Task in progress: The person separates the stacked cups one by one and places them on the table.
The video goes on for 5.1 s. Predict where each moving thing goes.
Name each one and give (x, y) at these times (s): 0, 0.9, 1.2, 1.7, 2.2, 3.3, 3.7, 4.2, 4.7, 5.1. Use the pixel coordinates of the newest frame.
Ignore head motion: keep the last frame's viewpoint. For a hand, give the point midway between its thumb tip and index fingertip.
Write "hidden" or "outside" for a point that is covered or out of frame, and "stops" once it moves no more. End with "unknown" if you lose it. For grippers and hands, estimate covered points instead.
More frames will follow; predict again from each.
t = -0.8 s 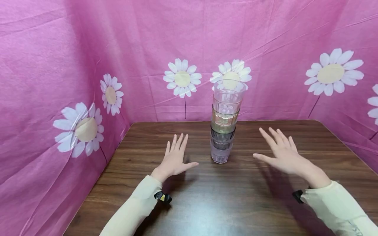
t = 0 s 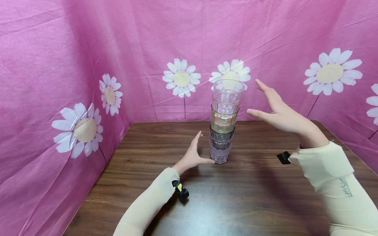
clear plastic cup: (228, 96) (227, 96) (227, 96) (229, 89) (236, 80) (269, 97) (269, 112) (276, 123) (295, 129) (308, 131)
left hand: (211, 147) (221, 151) stops
right hand: (259, 94) (240, 82) (239, 82) (239, 80) (247, 67) (285, 84) (282, 103) (288, 115) (308, 122) (323, 125)

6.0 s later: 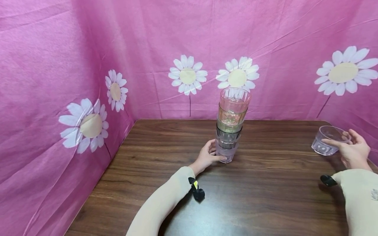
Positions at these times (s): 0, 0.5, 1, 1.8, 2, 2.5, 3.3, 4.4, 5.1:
pink plastic cup: (234, 104) (234, 104) (234, 104) (234, 104) (234, 104) (233, 104) (234, 104) (249, 87) (275, 88)
right hand: (345, 135) (346, 135) (337, 112) (273, 92) (258, 93) (245, 98) (244, 98) (262, 81) (288, 80)

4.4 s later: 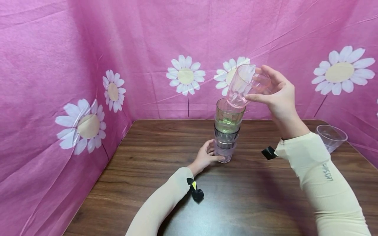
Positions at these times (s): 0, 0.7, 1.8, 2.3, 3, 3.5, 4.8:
pink plastic cup: (247, 87) (272, 88) (285, 124) (291, 134) (292, 139) (292, 139) (297, 138)
right hand: (259, 81) (285, 80) (297, 119) (303, 129) (307, 135) (306, 136) (288, 114)

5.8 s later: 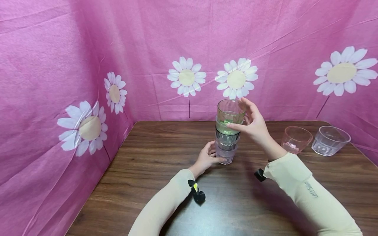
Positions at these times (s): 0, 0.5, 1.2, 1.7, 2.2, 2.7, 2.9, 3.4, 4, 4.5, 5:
green plastic cup: (230, 115) (230, 115) (233, 112) (241, 104) (255, 101) (267, 107) (269, 112) (267, 127) (264, 138) stops
right hand: (242, 111) (238, 111) (241, 107) (250, 99) (264, 98) (276, 104) (277, 109) (276, 124) (272, 135) (271, 138) (272, 139)

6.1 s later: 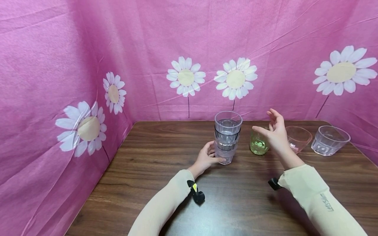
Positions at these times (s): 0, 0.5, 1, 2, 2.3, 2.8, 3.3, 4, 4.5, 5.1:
clear plastic cup: (228, 127) (228, 127) (228, 127) (228, 125) (230, 122) (236, 116) (249, 112) (269, 121) (285, 130) (310, 141)
right hand: (269, 118) (251, 115) (238, 120) (235, 120) (237, 117) (245, 108) (259, 106) (280, 117) (297, 126) (323, 137)

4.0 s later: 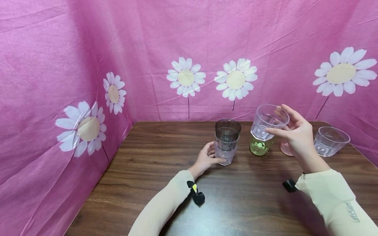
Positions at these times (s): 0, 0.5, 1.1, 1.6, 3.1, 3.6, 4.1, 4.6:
clear plastic cup: (269, 121) (285, 130) (310, 142) (325, 152) (351, 166) (353, 167) stops
right hand: (280, 118) (297, 127) (323, 138) (340, 147) (368, 157) unknown

